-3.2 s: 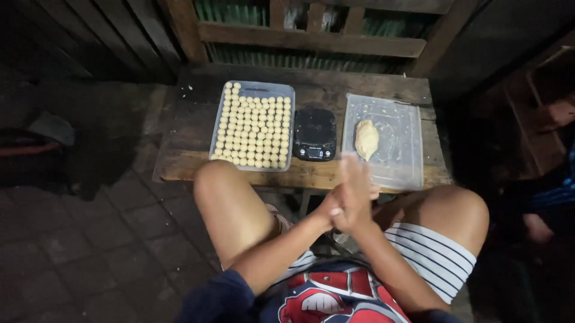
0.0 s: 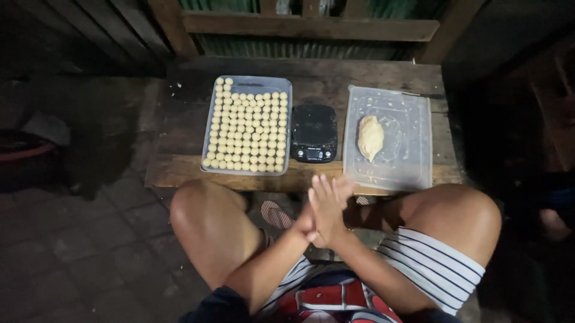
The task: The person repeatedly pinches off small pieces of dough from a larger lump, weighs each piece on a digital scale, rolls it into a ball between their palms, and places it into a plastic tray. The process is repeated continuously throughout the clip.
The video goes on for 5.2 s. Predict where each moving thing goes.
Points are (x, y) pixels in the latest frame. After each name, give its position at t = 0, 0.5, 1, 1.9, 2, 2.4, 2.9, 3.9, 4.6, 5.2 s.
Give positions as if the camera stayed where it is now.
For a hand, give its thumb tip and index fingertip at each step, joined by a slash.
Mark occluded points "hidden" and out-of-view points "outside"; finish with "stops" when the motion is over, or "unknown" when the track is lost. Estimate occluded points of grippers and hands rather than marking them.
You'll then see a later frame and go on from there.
small pale dough ball: hidden hidden hidden (240, 127) (233, 111) (234, 87) stops
left hand: (330, 189)/(327, 175) (338, 191)/(337, 185) (329, 182)/(338, 178) (249, 125)/(249, 125) (241, 114)/(239, 111) (238, 89)/(233, 84) (236, 98)/(230, 82) (339, 225)/(342, 213) (363, 178)/(361, 178) (361, 179)/(360, 177)
right hand: (323, 219)/(331, 173) (329, 210)/(340, 168) (314, 231)/(317, 185) (298, 181)/(309, 177) (299, 181)/(309, 178) (293, 174)/(303, 173) (295, 176)/(305, 176) (363, 155)/(384, 144) (372, 155)/(381, 147) (370, 159)/(376, 155)

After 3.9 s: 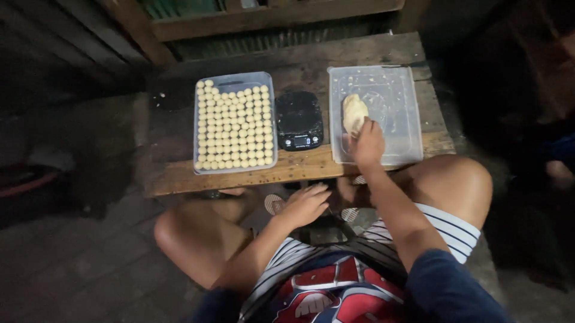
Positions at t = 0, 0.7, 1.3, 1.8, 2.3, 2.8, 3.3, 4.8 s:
small pale dough piece: hidden hidden hidden (349, 134) (303, 115) (293, 112) stops
left hand: (328, 205)/(330, 193) (351, 158)/(349, 158) (349, 159)/(347, 157) (348, 160)/(348, 157) (309, 225)/(309, 215) (316, 213)/(322, 198) (317, 223)/(322, 203) (313, 215)/(316, 212)
right hand: (346, 134)/(364, 120) (355, 133)/(362, 123) (354, 137)/(359, 132) (349, 139)/(350, 133) (305, 118)/(311, 116) (339, 121)/(342, 107) (349, 131)/(357, 129) (302, 99)/(317, 105)

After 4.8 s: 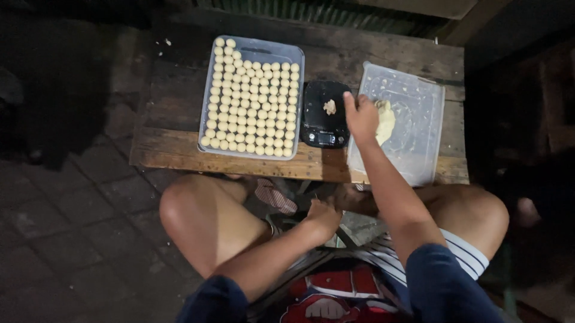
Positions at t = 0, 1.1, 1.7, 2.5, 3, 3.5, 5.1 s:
small pale dough piece: (330, 107) (330, 107) (335, 118) hidden hidden hidden hidden
left hand: (328, 223)/(330, 219) (331, 223)/(330, 213) (326, 170)/(319, 150) (385, 211)/(398, 221) (392, 279)/(403, 252) (381, 261)/(384, 241) (388, 215)/(395, 228)
right hand: (344, 95)/(354, 104) (344, 133)/(350, 131) (329, 124)/(334, 116) (397, 253)/(416, 198) outside/(396, 309) (408, 302)/(415, 259) outside/(386, 287)

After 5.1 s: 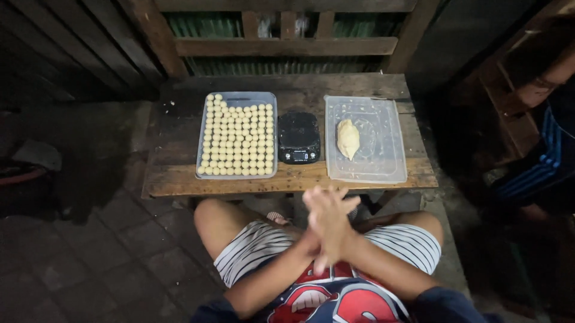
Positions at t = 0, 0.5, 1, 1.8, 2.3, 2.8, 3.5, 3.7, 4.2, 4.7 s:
small pale dough piece: hidden hidden hidden hidden hidden hidden hidden (298, 209) (226, 143) (227, 93)
left hand: (344, 199)/(342, 202) (351, 223)/(345, 203) (344, 205)/(347, 193) (346, 216)/(350, 197) (335, 252)/(325, 210) (341, 204)/(317, 205) (300, 232)/(302, 204) (289, 198)/(298, 199) (223, 140)/(225, 145) (233, 93)/(228, 95)
right hand: (320, 276)/(311, 218) (336, 251)/(346, 191) (348, 257)/(360, 206) (341, 266)/(354, 207) (329, 251)/(334, 205) (332, 273)/(330, 208) (313, 246)/(308, 193) (315, 208)/(313, 181) (290, 188)/(298, 180) (288, 185)/(296, 179)

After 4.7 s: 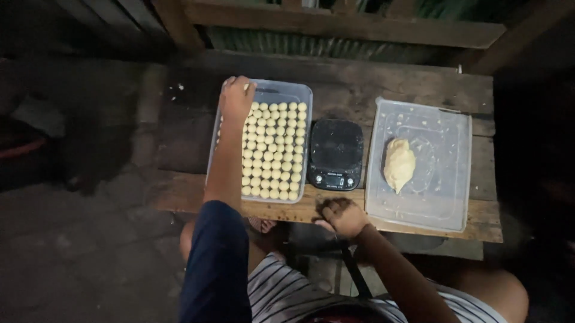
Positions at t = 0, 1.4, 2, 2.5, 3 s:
left hand: (255, 84)/(247, 86) (265, 280)/(262, 269) (232, 250)/(222, 253) (329, 269)/(329, 262) (393, 214)/(382, 218)
right hand: (313, 222)/(324, 212) (320, 219)/(329, 207) (396, 200)/(408, 197) (392, 181)/(405, 170) (399, 184)/(400, 180)

